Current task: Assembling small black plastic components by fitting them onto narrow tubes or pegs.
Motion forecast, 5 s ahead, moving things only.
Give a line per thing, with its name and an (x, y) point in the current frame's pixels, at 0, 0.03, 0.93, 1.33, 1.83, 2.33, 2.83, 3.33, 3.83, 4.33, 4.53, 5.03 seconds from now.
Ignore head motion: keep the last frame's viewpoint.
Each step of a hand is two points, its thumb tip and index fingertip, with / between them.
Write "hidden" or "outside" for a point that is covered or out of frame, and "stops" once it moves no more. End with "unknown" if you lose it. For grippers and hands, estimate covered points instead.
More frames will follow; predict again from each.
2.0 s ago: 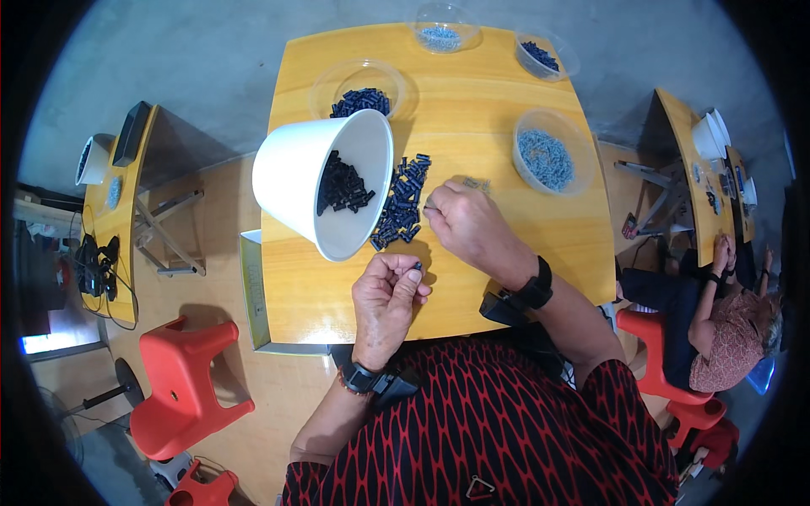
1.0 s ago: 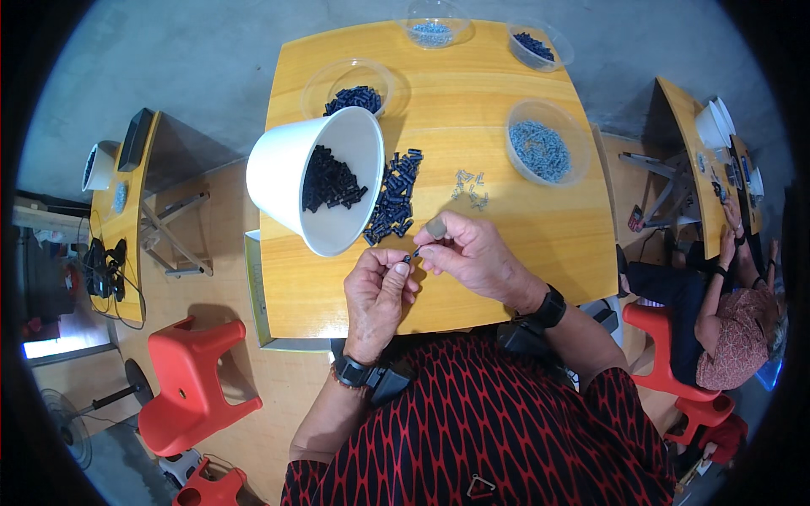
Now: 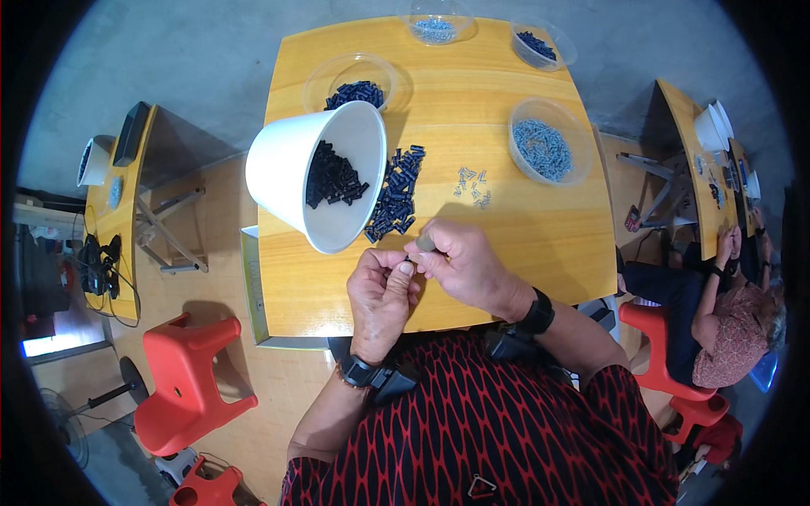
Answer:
small black plastic sleeve: hidden hidden hidden hidden hidden (420, 230) (421, 275) (407, 258) (408, 260) stops
left hand: (410, 262)/(405, 262) (410, 262)/(405, 261) (409, 262)/(415, 265) (413, 267)/(417, 270) (300, 291)/(296, 292) (239, 311)/(221, 309) (415, 281)/(412, 269) (410, 261)/(403, 258) (413, 266)/(407, 259) stops
right hand: (415, 252)/(425, 255) (416, 252)/(426, 255) (418, 277)/(416, 254) (419, 285)/(423, 269) (423, 226)/(423, 221) (430, 232)/(432, 228) (432, 272)/(429, 268) (470, 200)/(469, 197) (468, 216)/(468, 211) (428, 253)/(425, 251) stops

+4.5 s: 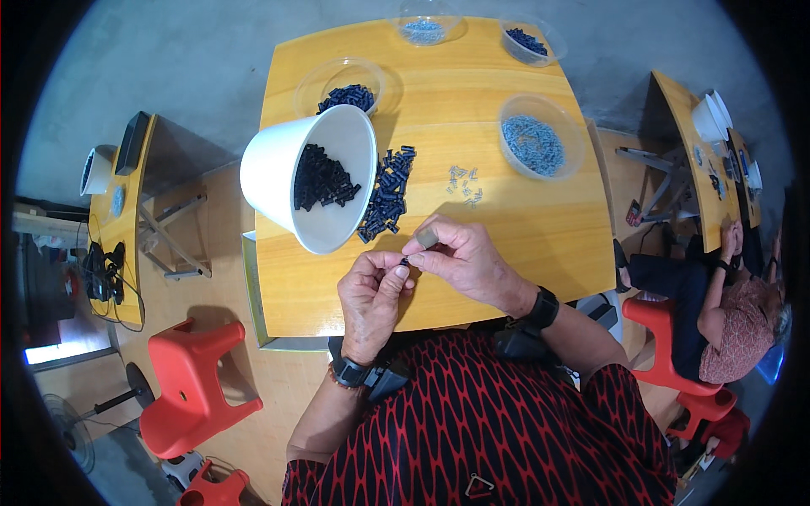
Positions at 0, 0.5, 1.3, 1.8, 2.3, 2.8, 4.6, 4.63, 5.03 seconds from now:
right hand: (414, 256)/(414, 254) (414, 256)/(418, 254) (414, 257)/(417, 258) (416, 256)/(417, 256) (414, 243)/(419, 241) (420, 233)/(421, 229) (414, 254)/(413, 253) (414, 254)/(412, 253) (410, 249)/(411, 252)

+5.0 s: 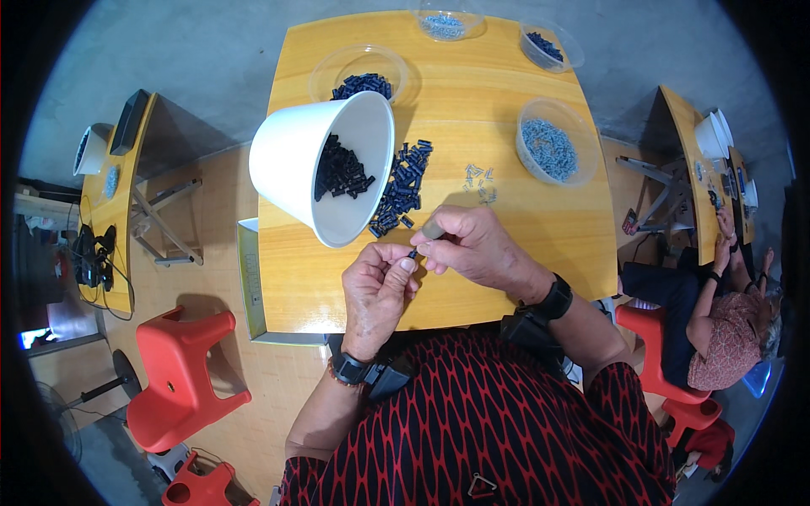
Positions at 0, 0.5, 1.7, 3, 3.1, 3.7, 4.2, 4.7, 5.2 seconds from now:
small black plastic sleeve: hidden hidden hidden hidden hidden (424, 230) (433, 234) (444, 240) (408, 260)
left hand: (410, 257)/(408, 256) (409, 259)/(405, 261) (409, 278)/(415, 282) (356, 278)/(346, 247) (365, 277)/(353, 242) (403, 268)/(390, 229) (362, 255)/(339, 252) (417, 267)/(409, 262) (415, 264)/(408, 259)
right hand: (424, 246)/(424, 249) (414, 254)/(422, 260) (415, 297)/(417, 278) (415, 243)/(413, 233) (413, 244)/(412, 234) (434, 238)/(439, 231) (445, 238)/(444, 232) (453, 244)/(451, 239) (464, 247)/(466, 245)

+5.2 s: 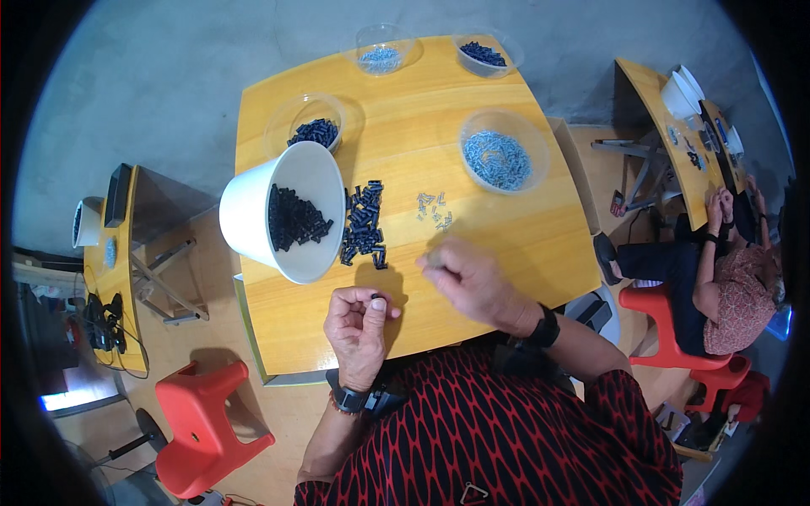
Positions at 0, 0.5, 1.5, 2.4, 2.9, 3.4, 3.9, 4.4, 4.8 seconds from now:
tiny light blue peg: hidden hidden (384, 287) (379, 285) (376, 284) (365, 284) hidden hidden hidden
left hand: (383, 299)/(376, 295) (382, 298)/(375, 291) (384, 295)/(383, 294) (383, 296)/(384, 293) (373, 294)/(373, 289) (363, 293)/(363, 285) (373, 293)/(374, 287) stops
right hand: (427, 275)/(429, 272) (426, 225)/(431, 223) (397, 284)/(395, 279) (399, 299)/(399, 295) (404, 272)/(403, 265) (394, 273)/(402, 265) (393, 279)/(395, 276) (388, 282)/(396, 278) (376, 281)/(394, 282)

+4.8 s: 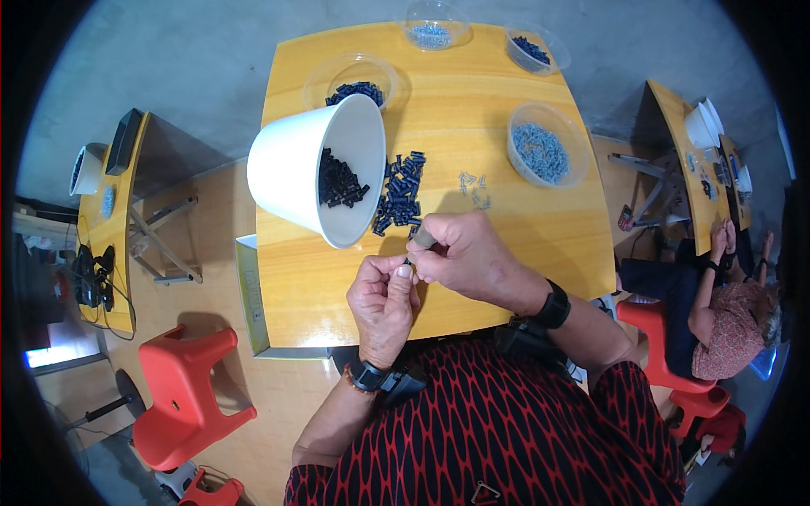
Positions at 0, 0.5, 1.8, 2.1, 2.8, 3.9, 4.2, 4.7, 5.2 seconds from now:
small black plastic sleeve: (408, 262) (412, 257) hidden (450, 374) hidden hidden hidden hidden hidden
narrow black plastic tube: (414, 256) (415, 253) hidden (452, 372) hidden hidden hidden hidden hidden
left hand: (406, 265)/(406, 263) (405, 264)/(408, 263) (445, 373)/(446, 368) (435, 382)/(442, 381) (419, 367)/(428, 379) (251, 307)/(244, 309) (240, 329)/(224, 322) (343, 329)/(336, 320) (427, 327)/(425, 314)
right hand: (413, 255)/(431, 258) (429, 267)/(426, 256) (459, 368)/(466, 363) (465, 394)/(474, 385) (437, 385)/(444, 371) (430, 224)/(429, 219) (444, 228)/(447, 225) (457, 252)/(457, 248) (434, 331)/(433, 325)

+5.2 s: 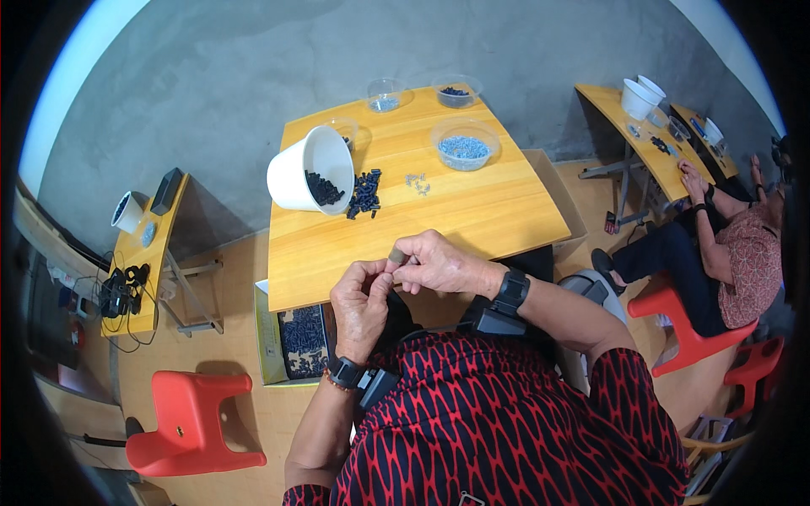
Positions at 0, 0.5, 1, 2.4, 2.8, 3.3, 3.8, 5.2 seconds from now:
small black plastic sleeve: hidden (355, 275) (362, 276) (369, 275) (369, 277) (372, 274) stops
left hand: (387, 274)/(385, 265) (345, 268)/(355, 269) (354, 271)/(361, 270) (370, 278)/(368, 273) (369, 279)/(368, 276) (373, 279)/(370, 274) stops
right hand: (393, 275)/(393, 274) (435, 190)/(433, 188) (425, 191)/(429, 191) (429, 194)/(434, 193) (426, 189)/(432, 187) (421, 196)/(424, 196) (389, 267)/(387, 258) (406, 262)/(403, 260)

